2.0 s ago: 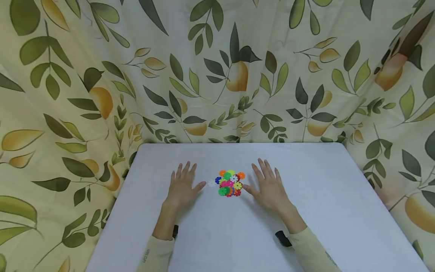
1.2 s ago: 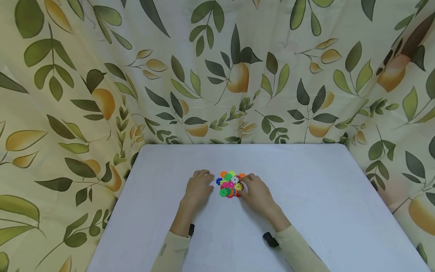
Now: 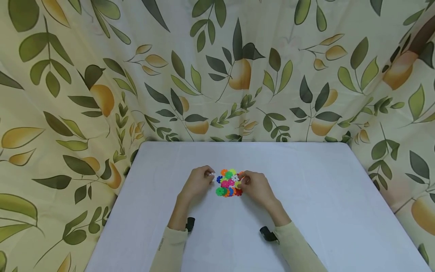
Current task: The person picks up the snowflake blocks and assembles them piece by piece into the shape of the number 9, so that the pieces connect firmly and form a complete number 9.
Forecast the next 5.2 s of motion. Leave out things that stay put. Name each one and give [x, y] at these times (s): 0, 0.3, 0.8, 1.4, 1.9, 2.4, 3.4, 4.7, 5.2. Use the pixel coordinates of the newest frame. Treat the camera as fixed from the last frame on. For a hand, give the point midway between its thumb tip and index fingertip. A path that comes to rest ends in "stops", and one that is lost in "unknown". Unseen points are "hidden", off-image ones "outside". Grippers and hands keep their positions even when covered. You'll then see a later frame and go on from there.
white snowflake block: [212, 174] [216, 172] [222, 169] [223, 171] [223, 174] [220, 174] [216, 172] hidden hidden
yellow snowflake block: [238, 184] [233, 175] [229, 169] [229, 168] [227, 171] [222, 170] [217, 163] [223, 171] [222, 173]
white snowflake block: [235, 178] [235, 178] [235, 178] [235, 178] [235, 178] [235, 178] [236, 178] [229, 169] [226, 170]
left hand: [222, 175] [225, 172] [231, 167] [232, 168] [232, 170] [227, 171] [225, 164] [230, 171] [231, 173]
right hand: [246, 183] [242, 176] [239, 170] [239, 169] [237, 171] [241, 171] [245, 178] [238, 168] [236, 171]

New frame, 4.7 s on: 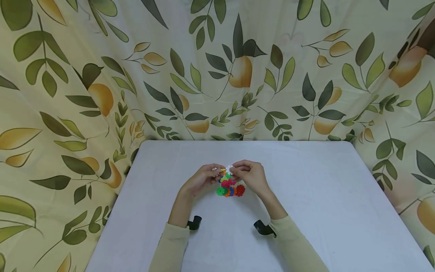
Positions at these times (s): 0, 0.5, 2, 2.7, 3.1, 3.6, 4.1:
red snowflake block: [240, 189] [240, 189] [241, 187] [237, 176] [232, 169] [232, 168] [229, 170]
right hand: [239, 168] [236, 170] [248, 188] [244, 178] [241, 171] [240, 170] [237, 172]

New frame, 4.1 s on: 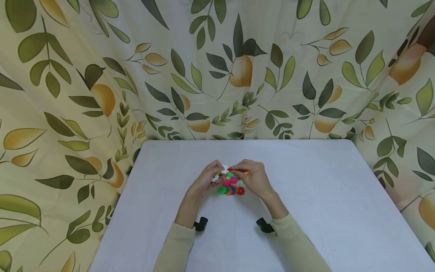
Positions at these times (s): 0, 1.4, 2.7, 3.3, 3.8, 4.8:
white snowflake block: [241, 184] [241, 184] [238, 172] [236, 169] stops
left hand: [230, 169] [234, 168] [234, 168] [235, 168] [237, 171] [238, 172]
right hand: [238, 171] [245, 174] [247, 172] [245, 167] [245, 168] [247, 166]

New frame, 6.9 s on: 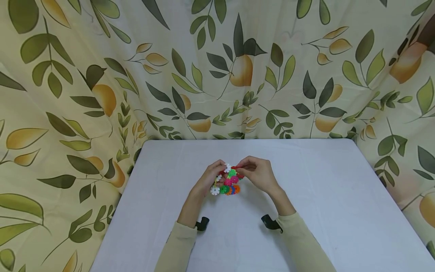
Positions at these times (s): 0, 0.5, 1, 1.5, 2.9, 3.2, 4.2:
red snowflake block: [235, 168] [235, 167] [235, 168] [234, 169] [227, 166] [227, 165] [229, 169]
orange snowflake block: [237, 189] [237, 189] [237, 189] [237, 189] [237, 188] [237, 187] [237, 168]
right hand: [246, 169] [245, 169] [245, 170] [243, 170] [241, 190] [244, 188] [247, 167]

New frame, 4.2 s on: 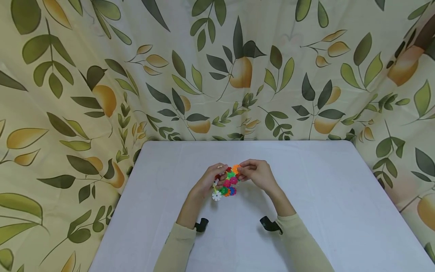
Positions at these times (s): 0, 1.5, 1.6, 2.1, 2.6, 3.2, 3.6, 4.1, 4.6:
white snowflake block: hidden hidden hidden hidden hidden [238, 175] [236, 167] stops
right hand: [246, 168] [245, 168] [245, 168] [245, 168] [244, 168] [242, 176] [242, 166] stops

